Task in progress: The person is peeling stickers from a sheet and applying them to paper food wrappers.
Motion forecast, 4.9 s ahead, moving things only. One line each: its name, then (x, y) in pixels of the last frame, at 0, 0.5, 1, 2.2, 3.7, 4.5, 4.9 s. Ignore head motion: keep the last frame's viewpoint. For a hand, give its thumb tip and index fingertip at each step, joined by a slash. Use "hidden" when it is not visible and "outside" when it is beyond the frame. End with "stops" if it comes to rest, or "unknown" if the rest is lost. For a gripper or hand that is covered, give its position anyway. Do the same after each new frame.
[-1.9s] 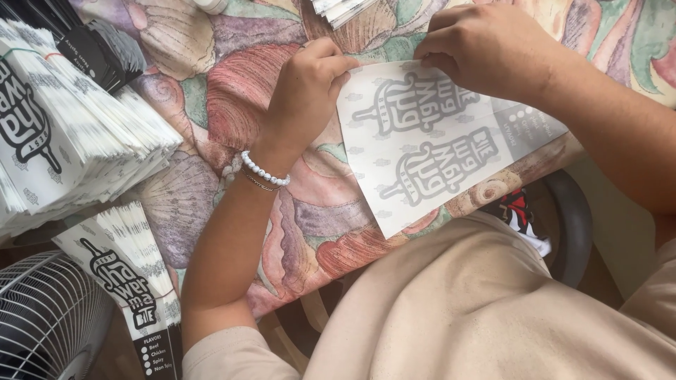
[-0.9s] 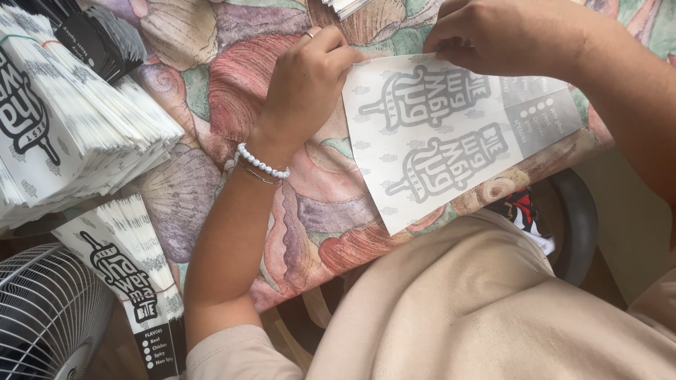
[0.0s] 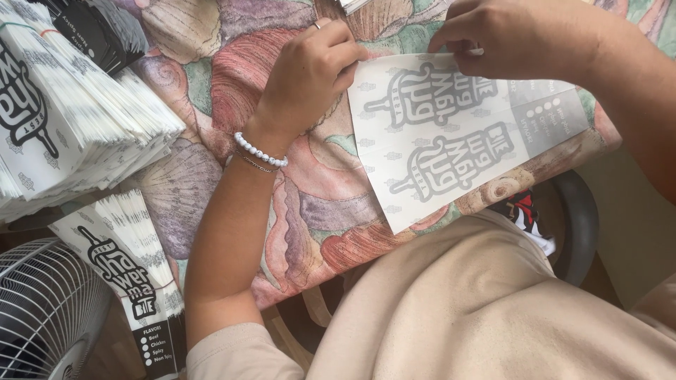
printed shawarma paper wrapper: (452, 130) (452, 129) (453, 131) (467, 127) (463, 127) stops
left hand: (365, 58)/(362, 58) (370, 62)/(370, 65) (345, 63)/(326, 69) (379, 91)/(425, 48) (417, 78)/(428, 69) (421, 93)/(482, 48) (419, 89)/(482, 50)
right hand: (450, 59)/(431, 52) (461, 52)/(410, 62) (453, 52)/(395, 59) (553, 40)/(481, 49) (554, 48)/(542, 35) (559, 45)/(534, 59) (557, 49)/(499, 50)

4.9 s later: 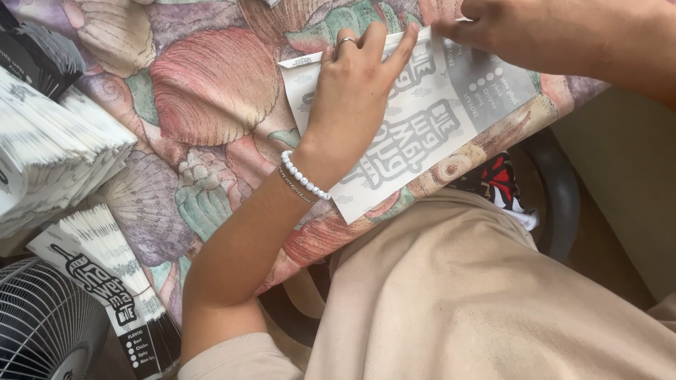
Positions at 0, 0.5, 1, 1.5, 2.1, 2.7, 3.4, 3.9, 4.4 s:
printed shawarma paper wrapper: (410, 112) (412, 104) (399, 109) (397, 104) (397, 106) (410, 91) outside (405, 8) (412, 34)
left hand: (357, 75)/(412, 27) (366, 72)/(411, 22) (345, 59)/(382, 30) (364, 62)/(374, 34) (369, 59)/(379, 34) (402, 55)/(397, 50) (344, 24)/(347, 15) (310, 60)/outside (319, 43)/(319, 27)
right hand: (501, 15)/(441, 24) (561, 18)/(532, 18) (455, 46)/(452, 37) (405, 63)/(401, 40) (417, 50)/(412, 41) outside outside unknown

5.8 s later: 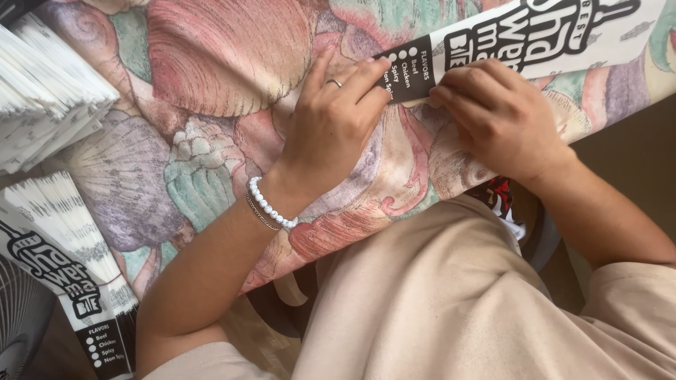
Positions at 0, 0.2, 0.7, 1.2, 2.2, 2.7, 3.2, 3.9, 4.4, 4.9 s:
printed shawarma paper wrapper: (507, 44) (501, 45) (501, 48) (498, 47) (497, 51) (492, 48) (484, 52) (495, 56) stops
left hand: (377, 94)/(380, 103) (375, 99)/(382, 99) (371, 96)/(381, 98) (374, 96)/(380, 102) (375, 96)/(417, 82) (383, 101)/(406, 100) (382, 99)/(407, 91) (380, 107)/(437, 92) (385, 104)/(429, 97) (373, 108)/(433, 97)
right hand: (449, 91)/(433, 87) (474, 85)/(461, 82) (508, 78)/(493, 76) (540, 69)/(527, 72) (538, 76)/(520, 78) (462, 68)/(443, 49) unknown

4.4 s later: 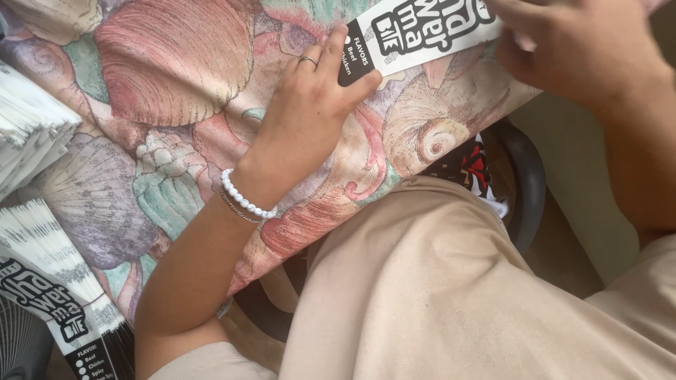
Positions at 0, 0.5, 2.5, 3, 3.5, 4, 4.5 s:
printed shawarma paper wrapper: (428, 25) (425, 26) outside hidden hidden hidden hidden
left hand: (331, 88)/(371, 75) (322, 94)/(376, 75) outside outside outside outside outside

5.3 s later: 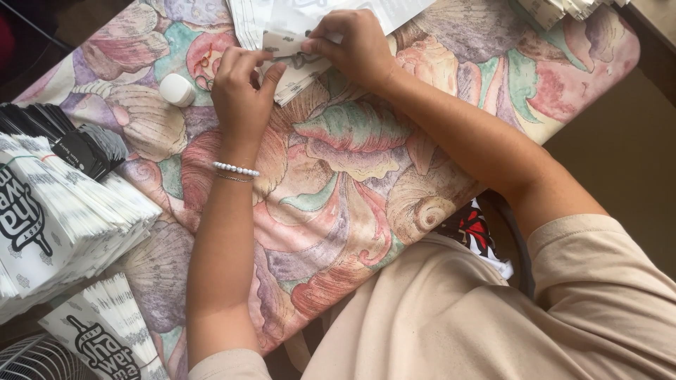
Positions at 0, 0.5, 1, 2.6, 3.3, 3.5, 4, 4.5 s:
printed shawarma paper wrapper: (322, 15) (320, 17) (316, 24) (288, 34) (377, 117) (385, 124) (397, 117) (397, 110)
left hand: (285, 61)/(269, 56) (284, 62)/(255, 42) (294, 75)/(279, 57) (226, 48)/(228, 53) (302, 134)/(304, 120) (308, 141)/(301, 116) (316, 146)/(312, 119) (317, 147)/(310, 138)
right hand: (302, 44)/(311, 42) (302, 50)/(312, 47) (311, 24)/(311, 24) (339, 23)/(331, 38) (494, 127)/(554, 63) (463, 119)/(525, 33) (482, 112)/(517, 54) (473, 113)/(496, 69)

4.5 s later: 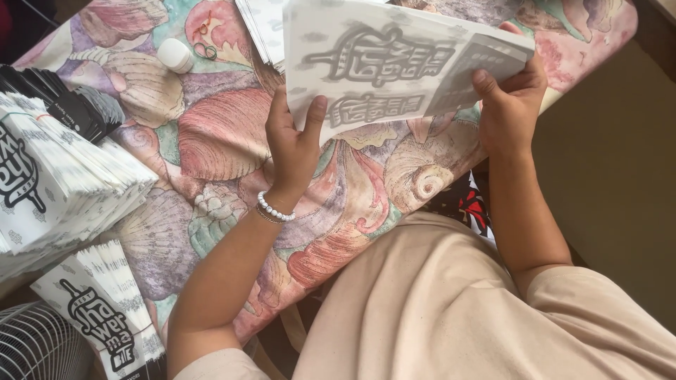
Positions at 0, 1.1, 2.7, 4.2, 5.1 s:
printed shawarma paper wrapper: (401, 69) (406, 76) (391, 85) (394, 150) (392, 145)
left hand: (321, 100)/(315, 93) (330, 101)/(329, 90) (341, 124)/(344, 124) (318, 103)/(319, 101) (309, 104)/(313, 97)
right hand: (477, 72)/(501, 29) (465, 76)/(507, 24) (436, 17)/(432, 33) (387, 92)/(353, 96) (378, 98)/(337, 103)

